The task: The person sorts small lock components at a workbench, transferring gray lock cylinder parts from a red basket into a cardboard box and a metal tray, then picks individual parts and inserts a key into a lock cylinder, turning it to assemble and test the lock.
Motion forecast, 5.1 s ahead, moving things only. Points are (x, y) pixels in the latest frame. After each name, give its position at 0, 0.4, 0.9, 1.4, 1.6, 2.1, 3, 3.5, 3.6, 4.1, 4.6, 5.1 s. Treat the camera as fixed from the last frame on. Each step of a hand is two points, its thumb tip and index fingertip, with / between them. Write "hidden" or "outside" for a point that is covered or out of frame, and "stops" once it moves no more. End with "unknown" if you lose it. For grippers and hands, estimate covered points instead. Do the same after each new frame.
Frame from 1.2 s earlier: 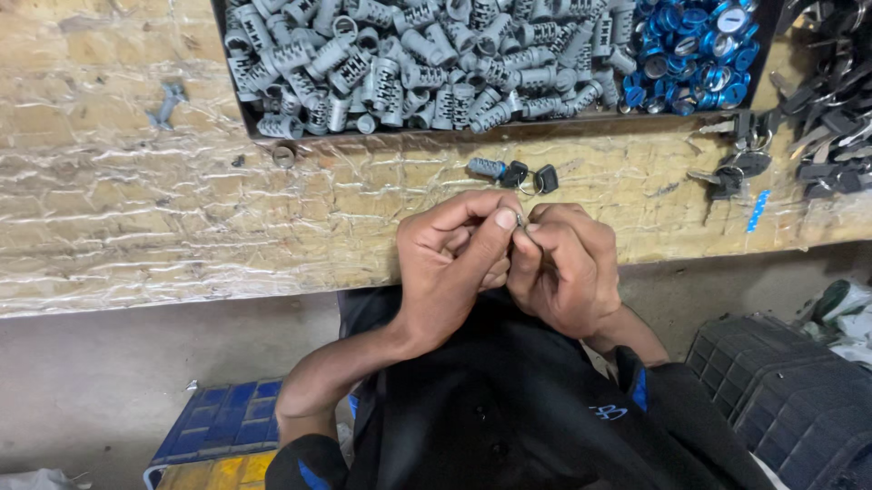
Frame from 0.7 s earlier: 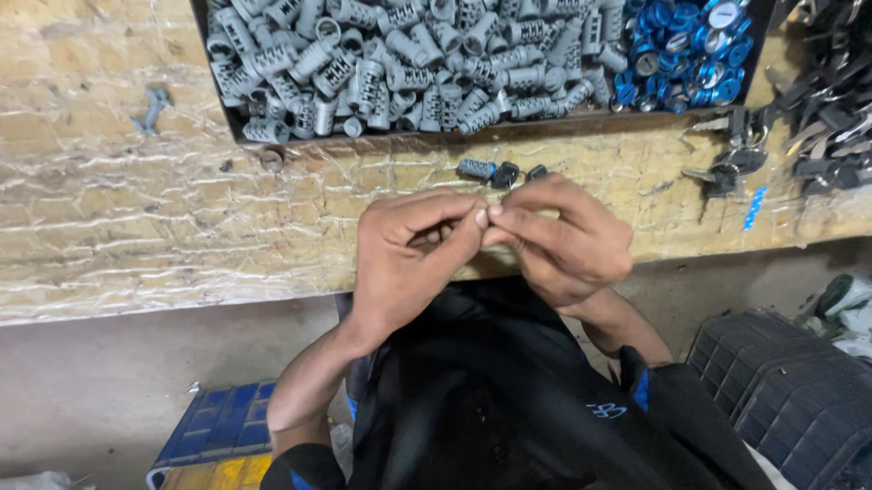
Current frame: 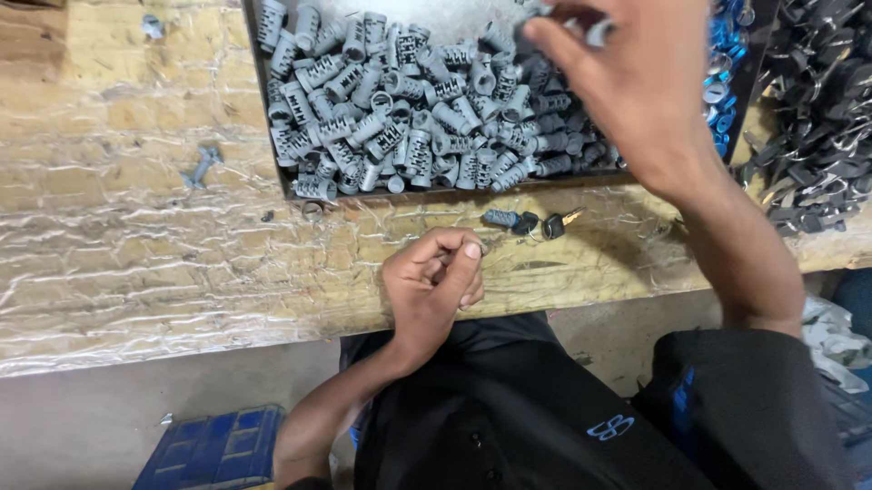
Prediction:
gray lock cylinder core: (526, 34) (537, 138) (550, 266) (530, 268) (520, 272) (531, 276) (474, 274) (478, 275) (500, 279) (502, 335) hidden hidden
blue lock cap: hidden hidden hidden hidden hidden hidden hidden (606, 133) (526, 258) (508, 261) (491, 263) (482, 267)
pair of black keys with lock cylinder: (527, 223) (527, 223) (527, 223) (527, 223) (527, 223) (527, 223) (527, 223) (527, 223) (527, 223) (527, 223) (527, 223) (513, 211)
tiny metal lock insert: (482, 249) (478, 236) (540, 259) hidden hidden hidden hidden hidden hidden hidden hidden hidden
left hand: (471, 250)/(478, 250) (474, 234)/(490, 241) (531, 257)/(535, 270) (529, 268)/(517, 267) (515, 272)/(499, 275) (541, 283)/(531, 264) (471, 272)/(476, 263) (473, 275)/(479, 266) (488, 282)/(494, 273) (501, 320)/(505, 302) (495, 268)/(495, 258) (488, 271)/(493, 257)
right hand: (548, 30)/(561, 28) (624, 135)/(628, 122) (552, 268)/(563, 247) (535, 271)/(547, 257) (525, 275)/(539, 264) (525, 270)/(540, 260) (662, 40)/(661, 47) (623, 159)/(625, 175) (535, 260)/(546, 253) (496, 333)/(518, 303) (556, 240)/(566, 215) (520, 238)/(542, 213)

